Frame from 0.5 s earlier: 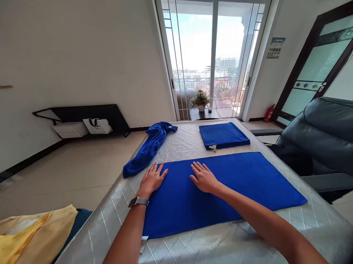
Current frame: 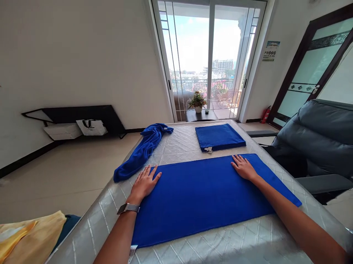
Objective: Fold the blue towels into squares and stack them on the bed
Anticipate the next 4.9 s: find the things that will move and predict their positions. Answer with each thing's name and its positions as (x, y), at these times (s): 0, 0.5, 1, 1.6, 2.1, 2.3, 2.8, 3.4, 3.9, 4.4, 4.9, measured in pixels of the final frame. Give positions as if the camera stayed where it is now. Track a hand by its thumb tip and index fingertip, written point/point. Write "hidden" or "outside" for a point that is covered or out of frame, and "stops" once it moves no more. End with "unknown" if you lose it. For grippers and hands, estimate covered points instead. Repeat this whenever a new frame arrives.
right hand: (232, 163)/(233, 156) (250, 160)/(251, 154) (212, 171)/(211, 161) (236, 162)/(235, 155) (251, 158)/(251, 151) (235, 161)/(233, 154) (207, 186)/(208, 171) (261, 170)/(261, 161) (200, 205)/(200, 186) (274, 183)/(275, 174) (260, 158)/(255, 156)

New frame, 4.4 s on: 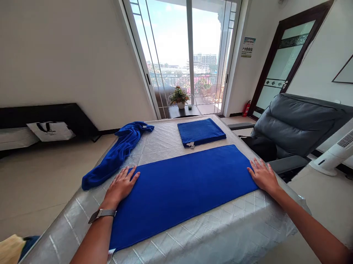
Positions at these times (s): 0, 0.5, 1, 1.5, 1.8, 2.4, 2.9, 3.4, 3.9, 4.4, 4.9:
blue towel: (185, 188) (185, 188) (185, 188) (185, 188) (185, 188) (188, 187) (191, 183) (182, 188) (171, 195) (162, 198) (163, 198)
left hand: (137, 175)/(135, 167) (136, 175)/(134, 167) (135, 175)/(133, 165) (244, 190)/(242, 183) (271, 192)/(266, 190) (263, 186)/(262, 182) (272, 183)/(270, 179) (239, 191)/(231, 192) (130, 234)/(126, 247) (88, 259)/outside (93, 254)/(96, 253)
right hand: (249, 170)/(249, 162) (237, 150)/(234, 148) (234, 146)/(232, 144) (234, 145)/(232, 144) (234, 145)/(232, 144) (234, 146)/(234, 146) (238, 141)/(241, 143) (208, 135)/(208, 135) (146, 149)/(145, 149) (131, 169)/(128, 169) (129, 171)/(127, 173)

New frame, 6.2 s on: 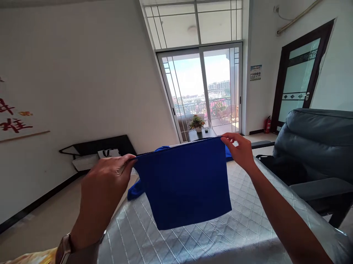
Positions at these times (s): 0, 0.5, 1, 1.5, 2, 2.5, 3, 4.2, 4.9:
blue towel: (186, 183) (212, 176) (214, 202) (203, 213) (200, 205) (197, 215) (198, 198) stops
left hand: (133, 160)/(134, 158) (169, 181)/(163, 177) (176, 208)/(175, 205) unknown
right hand: (222, 137)/(222, 137) (254, 134)/(254, 133) (198, 160)/(196, 157) (245, 252)/(239, 247) (252, 231)/(239, 222) (260, 200)/(252, 190) (234, 156)/(233, 154) (239, 215)/(233, 214) (232, 209)/(231, 209)

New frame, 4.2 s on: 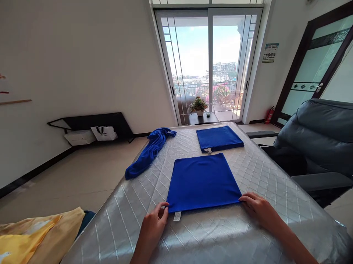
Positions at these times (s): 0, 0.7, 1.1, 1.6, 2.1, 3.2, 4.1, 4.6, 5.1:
left hand: (168, 207)/(170, 206) (168, 210)/(170, 207) (225, 192)/(224, 183) (196, 204)/(191, 188) (185, 208)/(177, 192) (188, 179)/(182, 171) (180, 180)/(174, 173) (220, 165)/(217, 159) (189, 165)/(185, 160)
right hand: (243, 202)/(237, 201) (236, 196)/(234, 196) (224, 195)/(226, 182) (225, 195)/(227, 182) (221, 178)/(223, 169) (220, 174)/(222, 165) unknown

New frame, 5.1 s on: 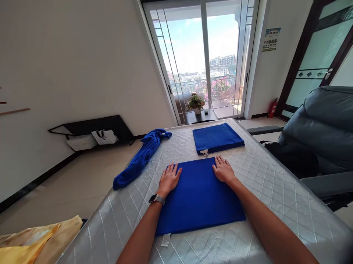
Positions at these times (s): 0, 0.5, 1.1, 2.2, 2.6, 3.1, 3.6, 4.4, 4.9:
left hand: (183, 170)/(180, 163) (178, 171)/(172, 165) (178, 171)/(171, 165) (199, 167)/(196, 161) (177, 171)/(172, 165) (177, 171)/(173, 164) (178, 172)/(172, 164) (205, 176)/(203, 167) (207, 167)/(204, 160)

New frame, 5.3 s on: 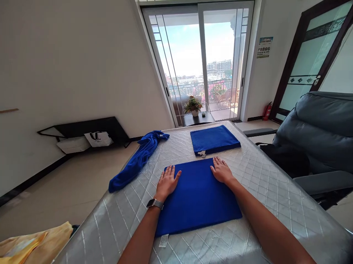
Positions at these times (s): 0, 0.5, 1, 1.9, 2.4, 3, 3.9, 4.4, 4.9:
left hand: (179, 173)/(174, 167) (180, 173)/(174, 167) (179, 173)/(176, 166) (178, 180)/(173, 172) (173, 180)/(166, 173) (215, 174)/(212, 165) (177, 173)/(170, 167) (173, 171)/(170, 167) (165, 170)/(166, 168)
right hand: (211, 166)/(214, 159) (210, 169)/(213, 161) (210, 169)/(214, 161) (211, 169)/(214, 161) (211, 168)/(213, 160) (212, 168)/(213, 159) (212, 167)/(214, 159) (214, 165)/(215, 158) (217, 157)/(219, 158)

